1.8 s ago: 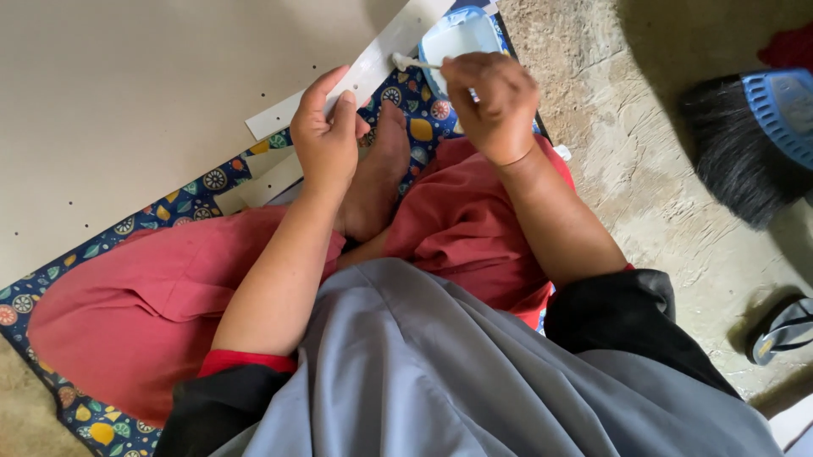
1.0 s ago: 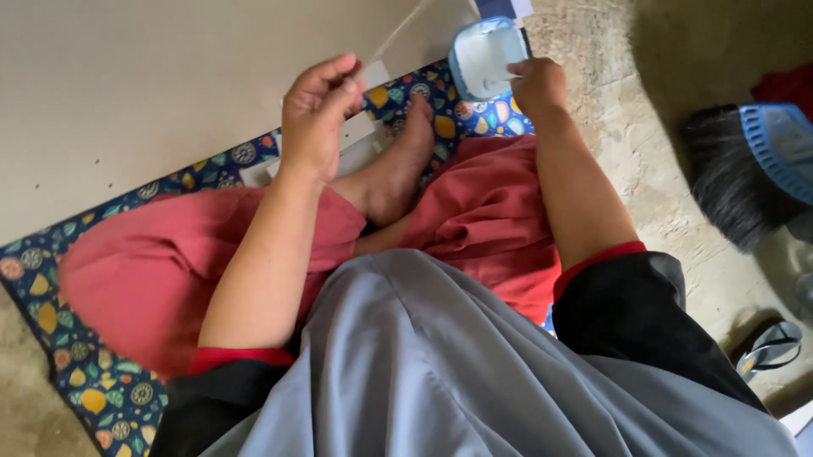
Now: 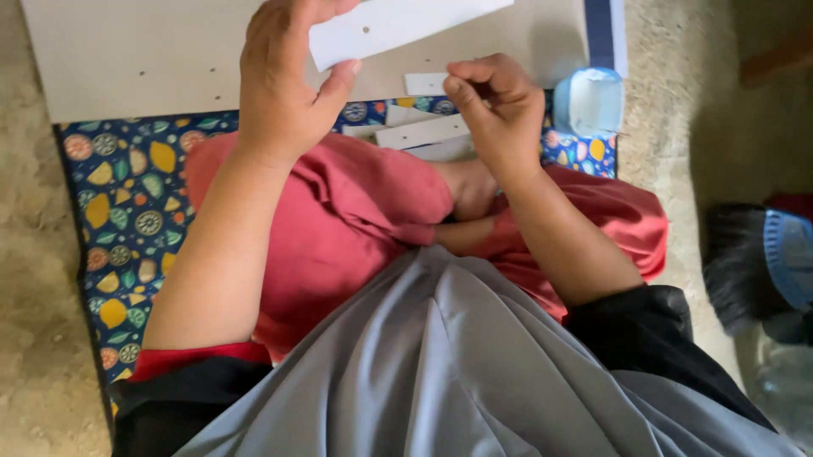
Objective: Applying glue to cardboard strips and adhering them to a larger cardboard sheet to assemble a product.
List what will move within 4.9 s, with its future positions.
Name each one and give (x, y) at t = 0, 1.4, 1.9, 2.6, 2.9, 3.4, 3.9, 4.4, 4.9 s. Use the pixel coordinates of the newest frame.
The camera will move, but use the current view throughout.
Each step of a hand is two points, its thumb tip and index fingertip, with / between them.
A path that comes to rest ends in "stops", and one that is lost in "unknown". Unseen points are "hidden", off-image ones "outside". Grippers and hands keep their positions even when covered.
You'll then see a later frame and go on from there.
white cardboard strip with holes: (409, 19) (207, 48) (279, 38) (194, 62) (154, 65) (150, 66) (216, 67) (204, 102) (208, 102)
large navy POLO sheet with beige back: (324, 70) (324, 70) (362, 31) (344, 43) (336, 39) (329, 31) (336, 46) (340, 51) (343, 53)
left hand: (349, 59)/(338, 1) (150, 111)/(105, 74) (176, 126)/(101, 83) (146, 104)/(151, 100) (138, 102)/(147, 100) (153, 96)/(140, 86) (154, 103)/(155, 112) (160, 107)/(139, 105) (161, 107)/(138, 102)
right hand: (450, 81)/(454, 73) (194, 36)/(206, 23) (271, 23)/(286, 29) (179, 41)/(183, 44) (126, 47)/(134, 48) (133, 44)/(137, 50) (240, 91)/(234, 67) (241, 117)/(227, 94) (250, 91)/(245, 78)

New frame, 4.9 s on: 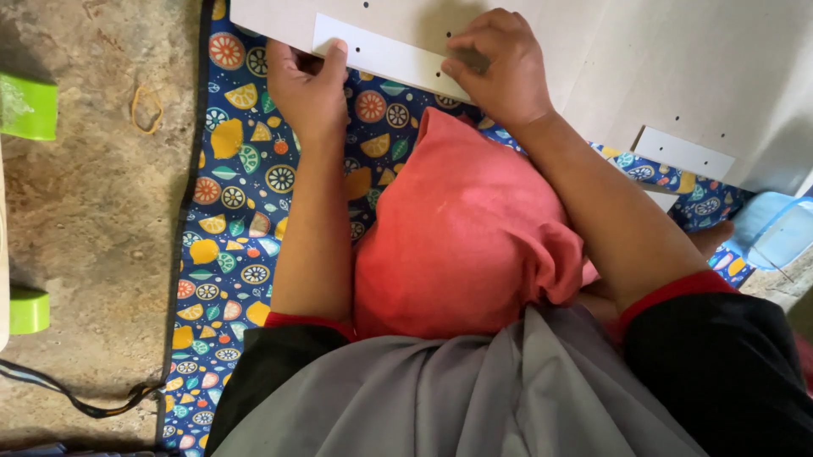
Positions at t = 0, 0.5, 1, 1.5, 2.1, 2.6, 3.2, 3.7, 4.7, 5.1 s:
white cardboard strip with holes: (393, 58) (397, 62) (404, 63) (406, 66) (406, 69) (404, 68) (410, 63) (428, 73) (667, 179) (667, 179)
large navy POLO sheet with beige back: (572, 57) (577, 62) (579, 66) (579, 67) (579, 68) (578, 68) (597, 36) stops
left hand: (336, 44)/(311, 25) (334, 41)/(308, 22) (334, 43)/(309, 27) (334, 45)/(310, 27) (335, 46)/(309, 27) (334, 43)/(308, 25) (342, 35)/outside (430, 100)/(411, 51) (574, 71)/outside (720, 179)/(750, 123)
right hand: (445, 62)/(450, 44) (443, 64)/(451, 48) (456, 65)/(457, 43) (453, 69)/(457, 44) (454, 66)/(457, 46) (453, 67)/(456, 45) (453, 74)/(428, 65) (457, 73)/(435, 69) outside (790, 174)/(779, 182)

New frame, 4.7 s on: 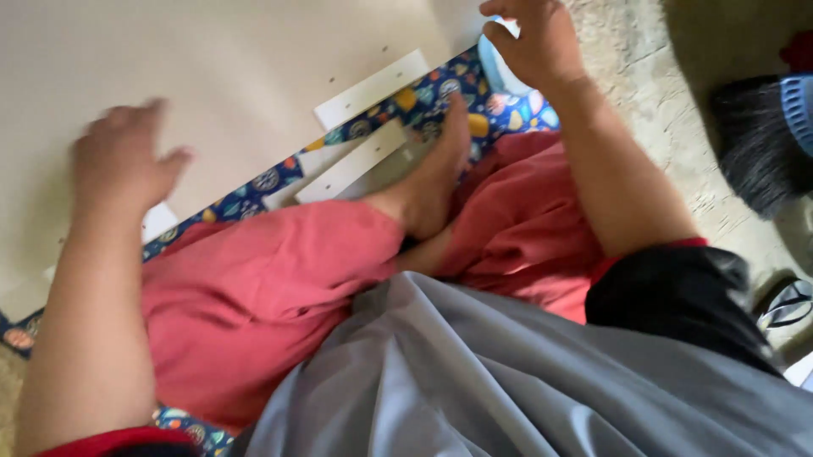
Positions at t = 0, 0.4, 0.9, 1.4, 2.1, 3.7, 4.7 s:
large navy POLO sheet with beige back: (229, 76) (229, 76) (222, 54) (212, 70) (220, 68) (283, 44) (274, 58)
left hand: (189, 150)/(158, 101) (406, 81)/(380, 30) (396, 94)/(369, 50) (337, 48)/(324, 52) (389, 65)/(363, 33) (257, 104)/(228, 63) (240, 114)/(242, 83)
right hand: (489, 25)/(487, 9) (461, 19)/(485, 20) (490, 11)/(502, 3) (361, 79)/(359, 81) (400, 29)/outside (374, 27)/outside (351, 70)/(332, 32)

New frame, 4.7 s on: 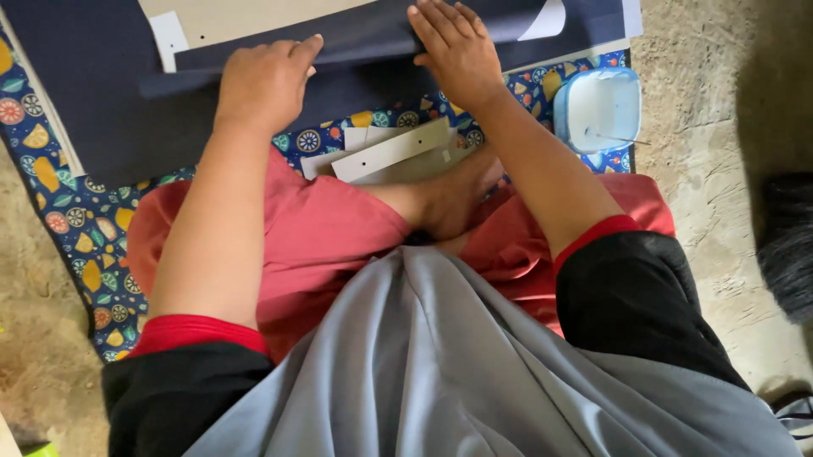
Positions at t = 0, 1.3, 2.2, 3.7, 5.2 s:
large navy POLO sheet with beige back: (349, 28) (367, 5) (356, 15) (337, 8) outside
left hand: (306, 65)/(316, 37) (344, 86)/(337, 48) (344, 83)/(331, 46) (290, 92)/(212, 46) (191, 17)/(225, 34)
right hand: (419, 54)/(412, 10) (377, 100)/(369, 53) (386, 81)/(414, 34) (290, 139)/(301, 80) (395, 101)/(357, 92)

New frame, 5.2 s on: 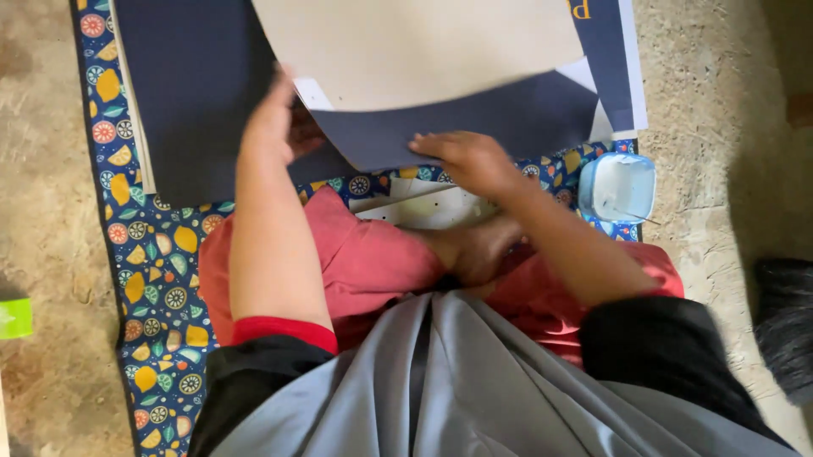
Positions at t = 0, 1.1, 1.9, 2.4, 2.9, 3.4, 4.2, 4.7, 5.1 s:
large navy POLO sheet with beige back: (426, 51) (278, 68) (418, 127) (376, 71) (388, 65) (386, 86) (384, 85) (395, 94) (402, 96)
left hand: (292, 75)/(305, 89) (391, 109)/(343, 96) (285, 98)/(271, 96) (225, 79)/(229, 87) (203, 68)/(204, 78) (218, 83)/(223, 91) (246, 100)/(233, 106) (265, 103)/(234, 96) (377, 137)/(386, 94)
right hand: (444, 158)/(415, 147) (363, 142)/(366, 108) (681, 86)/(683, 63) unknown

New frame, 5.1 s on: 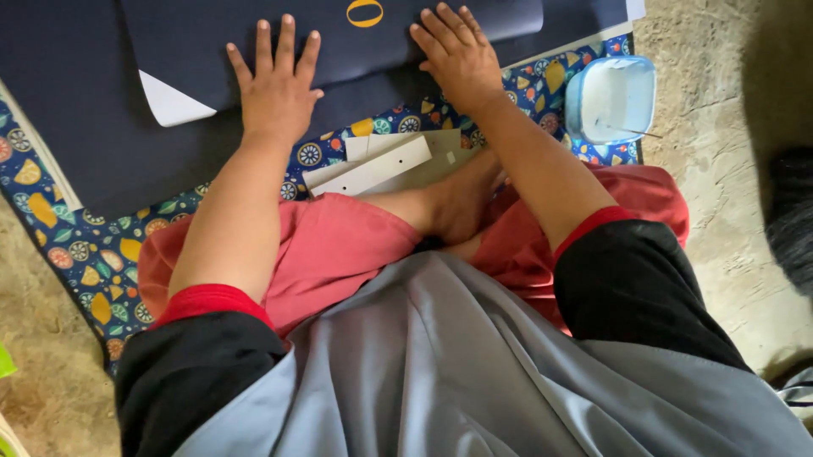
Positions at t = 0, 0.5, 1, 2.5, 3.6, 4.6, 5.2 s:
large navy POLO sheet with beige back: (337, 32) (337, 43) (344, 46) (332, 38) (310, 24) (321, 24) outside
left hand: (318, 91)/(315, 33) (325, 99)/(323, 51) (329, 101)/(322, 59) (333, 108)/(320, 60) (263, 117)/(219, 62) (177, 123)/(139, 77) (371, 128)/(362, 110)
right hand: (423, 62)/(411, 25) (424, 71)/(411, 39) (415, 91)/(412, 45) (417, 75)/(413, 25) (295, 157)/(287, 97) (446, 78)/(451, 39) (486, 55)/(469, 47)

